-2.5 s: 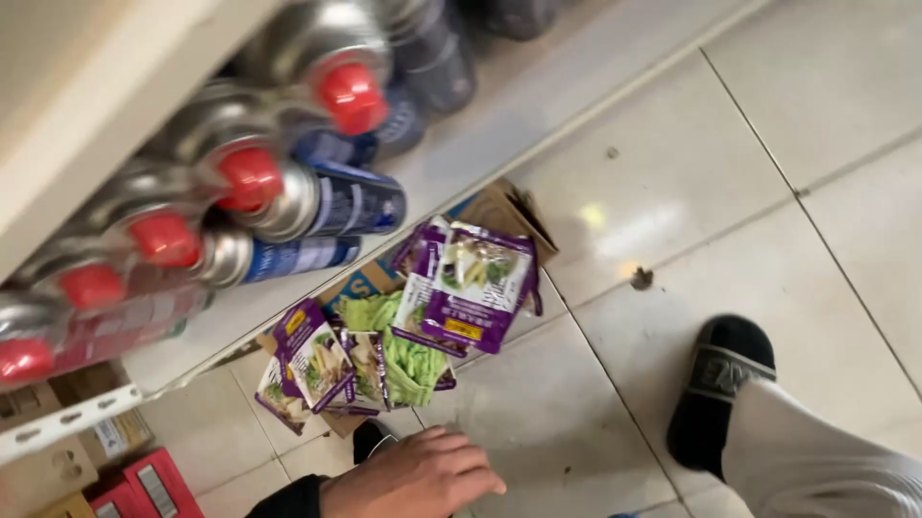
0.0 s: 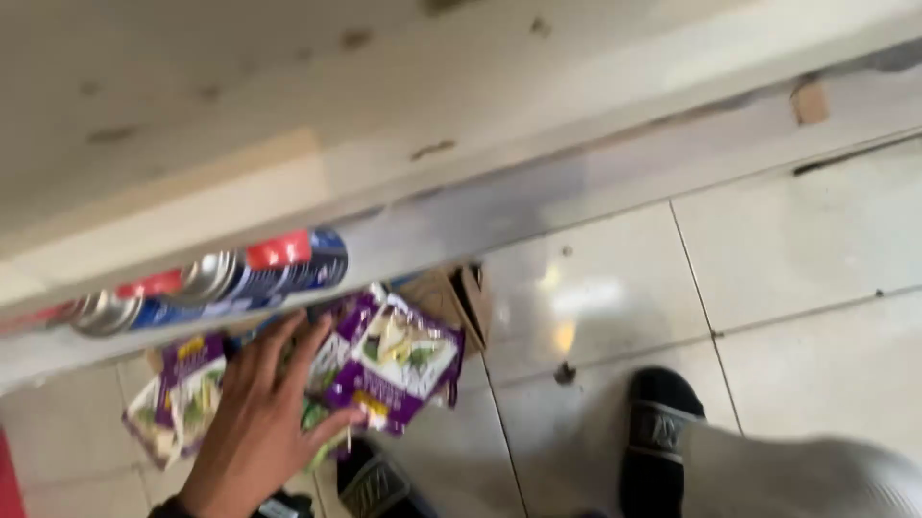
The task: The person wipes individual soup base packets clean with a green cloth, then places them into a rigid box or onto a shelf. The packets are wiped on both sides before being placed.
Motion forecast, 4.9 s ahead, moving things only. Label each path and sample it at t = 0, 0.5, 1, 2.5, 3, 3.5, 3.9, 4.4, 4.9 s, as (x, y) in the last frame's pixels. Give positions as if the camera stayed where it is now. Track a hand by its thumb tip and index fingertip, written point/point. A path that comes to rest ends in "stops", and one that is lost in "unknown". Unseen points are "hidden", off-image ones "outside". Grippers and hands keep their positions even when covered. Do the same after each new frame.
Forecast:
green cloth: (317, 420) (317, 420) (317, 420) (317, 420) (317, 420) (317, 420) (317, 420) (236, 416) (141, 492)
left hand: (358, 426)/(318, 321) (326, 484)/(246, 404) unknown

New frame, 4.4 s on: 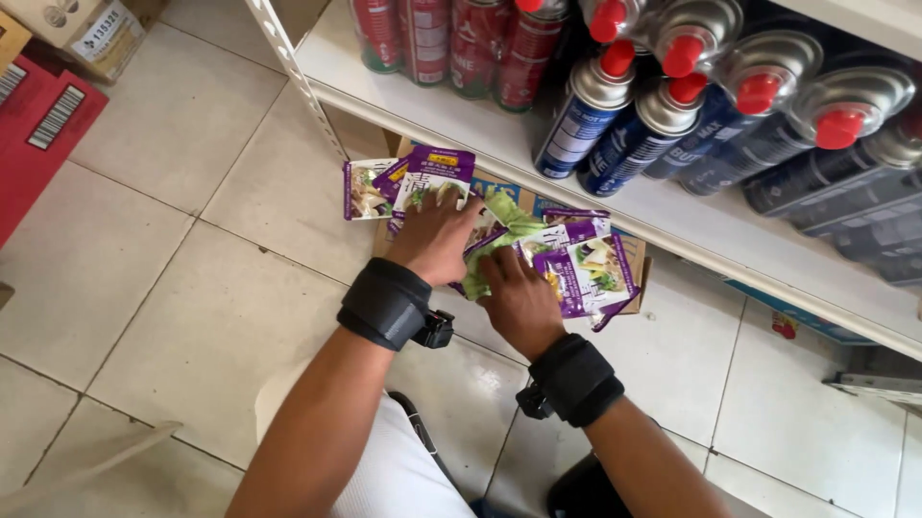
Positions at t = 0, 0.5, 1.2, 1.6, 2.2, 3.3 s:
green cloth: (504, 235) (488, 223) (889, 435) (780, 369) (827, 422) (722, 410)
purple soup base packet: (588, 275) (588, 275) (539, 396) (520, 379) (510, 387) (709, 320)
left hand: (455, 255)/(476, 205) (445, 223)/(455, 207) (535, 402)/(530, 383) (513, 384)/(496, 343) (504, 385)/(493, 356) (650, 322)/(743, 349)
right hand: (482, 299)/(481, 264) (520, 236)/(515, 216) outside (863, 394)/(818, 348) (882, 425)/(842, 373) (711, 486)/(714, 444)

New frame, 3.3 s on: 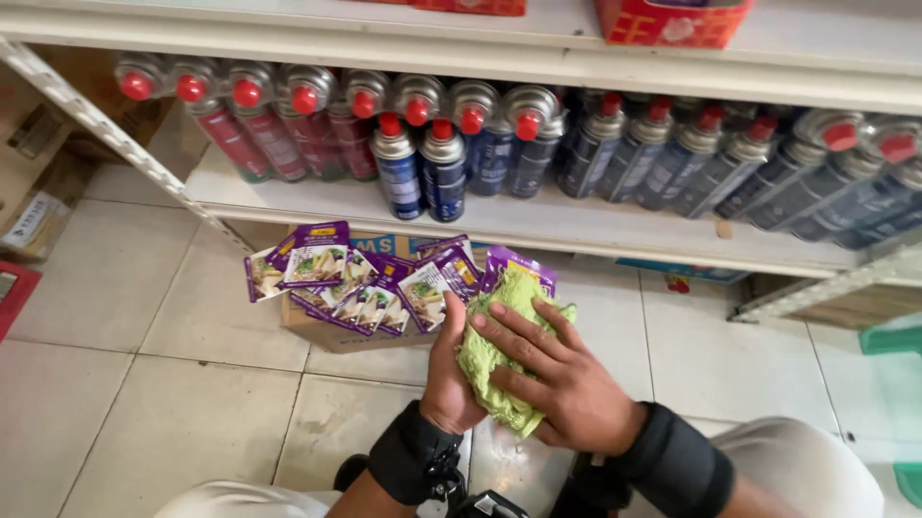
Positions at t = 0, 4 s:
green cloth: (511, 345) outside
purple soup base packet: (514, 288) outside
left hand: (444, 299)/(523, 297) outside/(377, 475)
right hand: (516, 406)/(503, 370) outside

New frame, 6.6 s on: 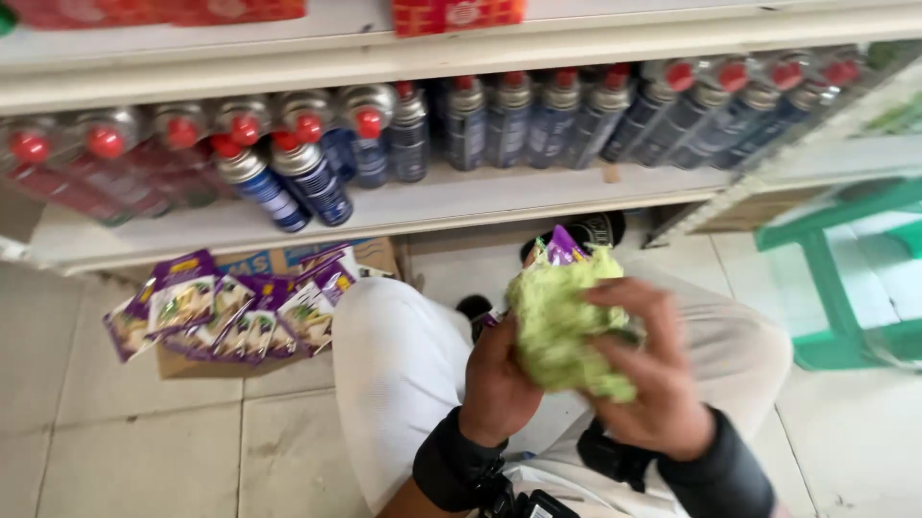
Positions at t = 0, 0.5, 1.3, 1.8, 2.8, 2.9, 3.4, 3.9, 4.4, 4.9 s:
green cloth: (569, 324) (599, 317) (581, 281) (648, 300) (562, 276) (537, 314) (557, 320) (552, 339) (542, 341) (639, 321)
purple soup base packet: (550, 266) (556, 345) (530, 323) (529, 305) (514, 330) (559, 276) (504, 326) (487, 334) (481, 336) (509, 320)
left hand: (511, 316)/(548, 285) (527, 313)/(601, 307) (465, 286)/(554, 282) (486, 309)/(511, 284) (458, 316)/(532, 295) (445, 294)/(539, 283) (561, 363)/(558, 314) (537, 383)/(543, 323) (501, 317)/(526, 313) (489, 316)/(499, 311)
right hand: (573, 380)/(584, 337) (586, 368)/(602, 318) (562, 339)/(578, 283) (651, 339)/(651, 295) (546, 321)/(547, 281) (492, 396)/(496, 361) (542, 423)/(540, 322) (588, 399)/(566, 359) (567, 383)/(548, 351) (653, 331)/(642, 306)

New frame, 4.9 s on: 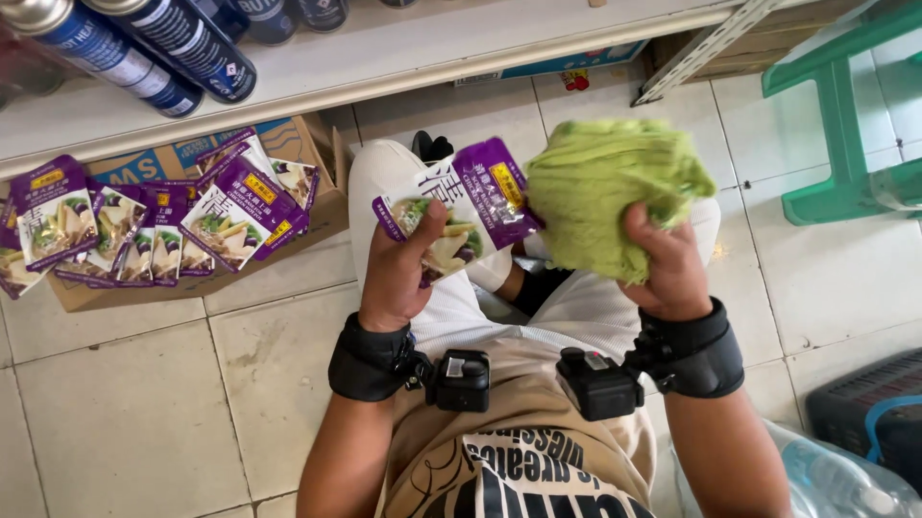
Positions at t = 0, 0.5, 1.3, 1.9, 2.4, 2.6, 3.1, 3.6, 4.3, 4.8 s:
green cloth: (617, 194) (572, 231) (557, 247) (573, 205) (463, 270) (493, 219) (501, 206) (484, 236) (529, 135) (578, 220)
purple soup base packet: (458, 210) (443, 211) (513, 218) (490, 254) (502, 195) (456, 231) (466, 220) (490, 183) (470, 231) (491, 171)
left hand: (433, 209)/(447, 201) (424, 206)/(446, 201) (527, 239)/(532, 185) (505, 254)/(512, 257) (415, 168)/(492, 170) (407, 182)/(499, 168) (399, 183)/(506, 156) (396, 174)/(516, 148) (463, 220)/(484, 163) (430, 179)/(435, 144)
right hand: (633, 206)/(621, 175) (597, 225)/(584, 217) (560, 225)/(542, 233) (565, 195)/(585, 142) (471, 312)/(470, 294) (489, 259)/(504, 235) (479, 238)/(496, 194) (467, 289)/(476, 254) (483, 181)/(528, 142) (535, 189)/(576, 181)

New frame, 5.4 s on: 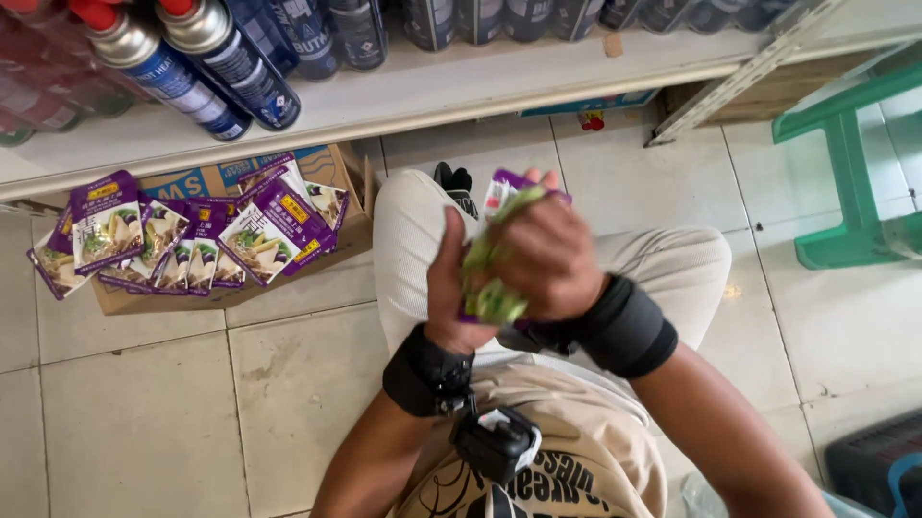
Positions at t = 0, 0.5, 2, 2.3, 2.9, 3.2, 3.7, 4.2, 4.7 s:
green cloth: (501, 259) (477, 302) (520, 247) (482, 137) outside outside outside (319, 14) (301, 220)
purple soup base packet: (507, 216) (515, 218) (415, 205) (381, 91) hidden outside outside hidden hidden
purple soup base packet: (272, 230) (272, 230) (272, 230) (272, 230) (272, 230) (272, 230) (272, 230) (265, 200) (288, 218)
left hand: (443, 211)/(520, 193) (436, 193)/(531, 165) (415, 235)/(424, 210) (352, 107)/(349, 68) unknown
right hand: (505, 293)/(493, 261) (484, 334)/(477, 309) (473, 251)/(504, 229) (438, 116)/(438, 75) unknown

